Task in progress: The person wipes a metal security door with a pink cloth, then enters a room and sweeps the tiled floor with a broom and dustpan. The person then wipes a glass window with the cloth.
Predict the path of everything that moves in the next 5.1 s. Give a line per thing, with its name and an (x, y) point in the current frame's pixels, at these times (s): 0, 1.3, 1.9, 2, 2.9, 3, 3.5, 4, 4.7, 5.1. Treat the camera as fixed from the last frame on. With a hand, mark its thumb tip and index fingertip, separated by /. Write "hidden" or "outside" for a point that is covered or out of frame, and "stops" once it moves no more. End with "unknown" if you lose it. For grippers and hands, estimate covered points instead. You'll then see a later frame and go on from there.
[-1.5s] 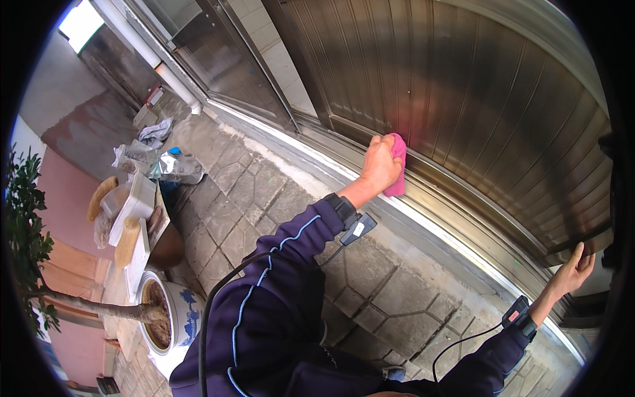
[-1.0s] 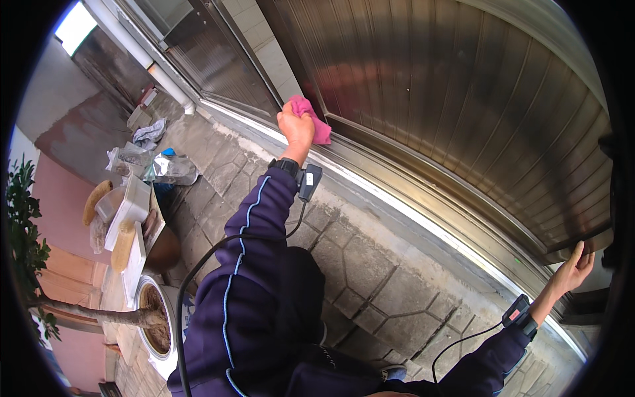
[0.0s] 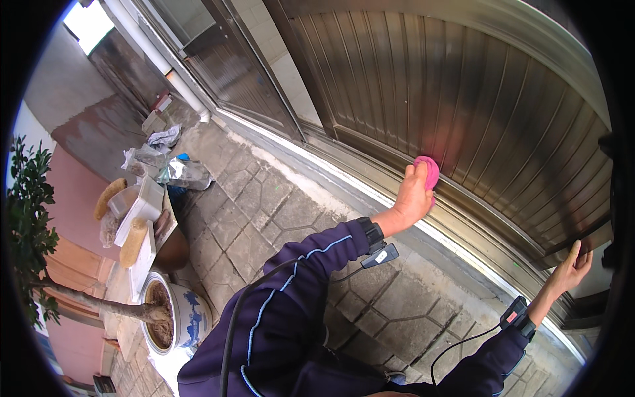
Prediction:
pink cloth: (428, 172) (470, 211) (421, 120) (475, 120) (587, 178) (588, 193) (497, 133) (339, 60) (330, 65) (303, 14)
left hand: (425, 188)/(424, 165) (460, 209)/(475, 191) (419, 113)/(405, 91) (471, 128)/(473, 98) (572, 190)/(597, 187) (578, 207)/(599, 207) (485, 145)/(510, 148) (336, 61)/(316, 39) (325, 62)/(309, 39) (306, 6)/outside
right hand: (579, 243)/(588, 245) (575, 238)/(585, 241) stops

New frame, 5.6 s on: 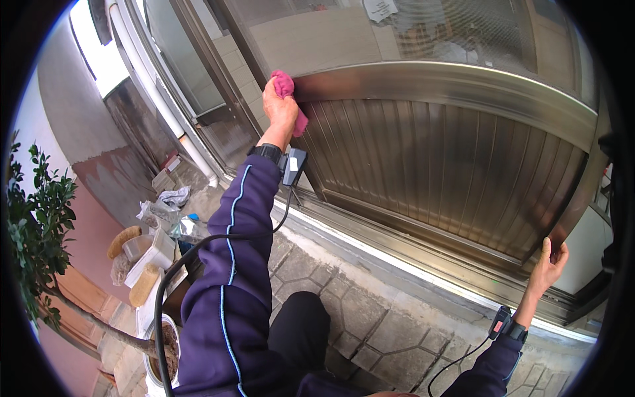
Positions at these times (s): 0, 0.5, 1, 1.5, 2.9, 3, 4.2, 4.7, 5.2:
pink cloth: (289, 99) (288, 124) (274, 100) (381, 86) (399, 353) (398, 354) (197, 336) (166, 340) (185, 323)
metal sliding screen door with ribbed panel: (432, 104) (432, 104) (432, 104) (432, 104) (432, 104) (432, 104) (432, 104) outside outside
left hand: (286, 92)/(277, 77) (280, 121)/(274, 105) (270, 96)/(258, 79) (379, 96)/(381, 68) (396, 364)/(408, 343) (397, 365)/(408, 344) (196, 340)/(207, 326) (165, 342)/(175, 331) (185, 325)/(192, 315)
right hand: (548, 241)/(559, 240) (550, 241)/(560, 240) (549, 242)/(559, 240) (544, 239)/(556, 240) (557, 252)/(566, 252) (557, 253)/(566, 253) unknown

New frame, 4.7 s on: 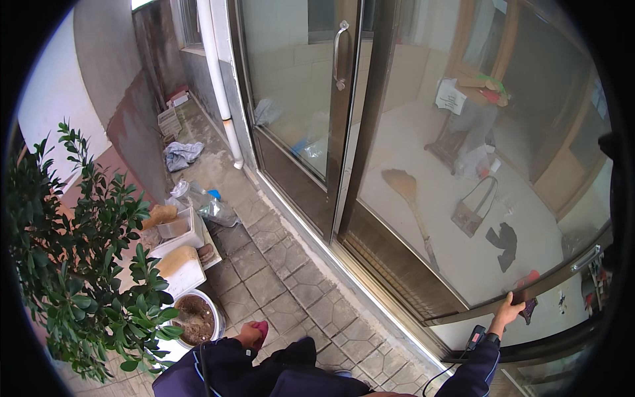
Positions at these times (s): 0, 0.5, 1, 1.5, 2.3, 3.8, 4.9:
pink cloth: (259, 332) (264, 319) (283, 308) (315, 331) (428, 359) (468, 287) hidden
metal sliding screen door with ribbed panel: (476, 164) (477, 146) (471, 165) (471, 165) (471, 165) (464, 153) (377, 122)
left hand: (262, 335)/(264, 326) (266, 321)/(268, 314) (287, 311)/(291, 300) (319, 323)/(319, 318) (433, 358)/(431, 350) (482, 303)/(500, 284) (464, 268)/(464, 263)
right hand: (512, 292)/(524, 299) (495, 283)/(513, 287) (410, 370)/(422, 367) (427, 379)/(435, 374) (542, 346)/(556, 359) (539, 371)/(551, 376) (494, 378)/(495, 377)

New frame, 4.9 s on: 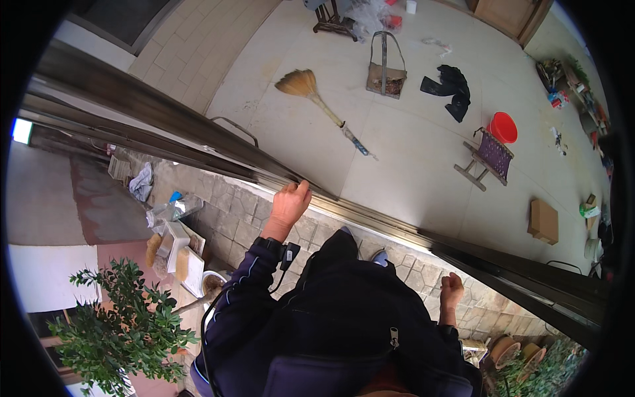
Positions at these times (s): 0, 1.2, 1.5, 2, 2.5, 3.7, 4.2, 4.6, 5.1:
pink cloth: hidden (289, 218) (287, 227) (288, 210) (296, 227) (294, 204) (310, 226) (354, 236) hidden
metal sliding screen door with ribbed panel: (164, 134) (153, 261) (153, 261) (153, 261) (153, 261) (153, 261) (113, 251) (93, 248) (94, 87)
straw broom: (322, 105) (322, 105) (322, 105) (320, 104) (321, 107) (318, 70) (319, 57) (274, 52) (100, 10)
left hand: (309, 191)/(302, 189) (291, 215)/(281, 194) (291, 228)/(279, 213) (300, 208)/(290, 210) (304, 222)/(303, 229) (284, 177)/(263, 172) (294, 198)/(287, 203) (334, 207)/(326, 213) (359, 164)/(351, 166)
right hand: (444, 278)/(449, 274) (422, 151)/(423, 146) (403, 133)/(403, 130) (359, 152)/(361, 142) (360, 154)/(363, 151) (405, 72)/(407, 70) (409, 60)/(411, 58) (384, 54)/(385, 50) outside

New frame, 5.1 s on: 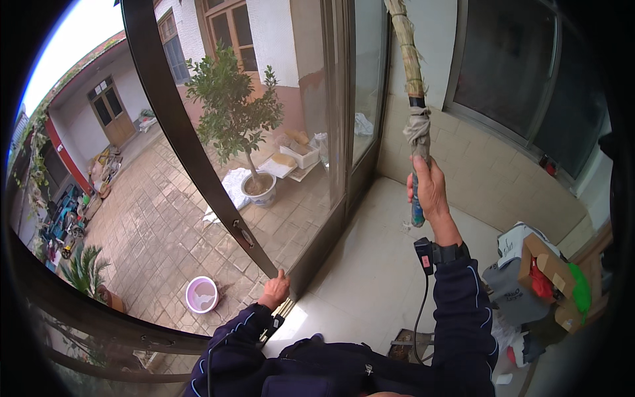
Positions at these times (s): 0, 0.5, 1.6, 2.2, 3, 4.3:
straw broom: (412, 69) (344, 197) (267, 33) (327, 272) (322, 237) (368, 335)
left hand: (285, 287)/(286, 282) (269, 356)/(266, 354) (247, 374)/(244, 370) (244, 374)/(241, 373) (241, 378)/(238, 375) (245, 372)/(241, 364)
right hand: (417, 157)/(414, 170) (349, 267)/(349, 276) (226, 152)/(246, 163) (315, 325)/(314, 335) (337, 362)/(345, 360) (369, 393)/outside

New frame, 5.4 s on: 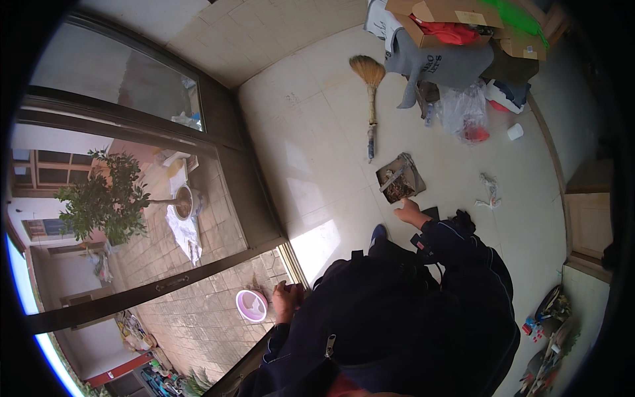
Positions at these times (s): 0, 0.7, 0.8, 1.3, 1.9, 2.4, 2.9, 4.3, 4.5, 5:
pink cloth: (298, 295) (280, 214) (273, 197) (252, 183) (278, 203) (276, 181) (261, 175) (241, 132) (242, 127) (230, 127)
straw broom: (371, 99) (371, 99) (371, 99) (371, 99) (386, 97) (370, 79) (306, 86) (256, 70) (250, 76) (249, 74)
left hand: (293, 286)/(285, 282) (281, 201)/(275, 196) (275, 188)/(269, 183) (254, 176)/(249, 174) (277, 198)/(271, 200) (275, 176)/(270, 179) (259, 168)/(255, 173) (238, 130)/(235, 136) (239, 126)/(236, 132) (228, 125)/(225, 130)
right hand: (395, 210)/(402, 201) (396, 204)/(397, 201) (389, 188)/(391, 186) (387, 140)/(392, 139) (398, 149)/(407, 146) (381, 125)/(388, 127) (353, 111)/(359, 111) (273, 59)/(278, 58) stops

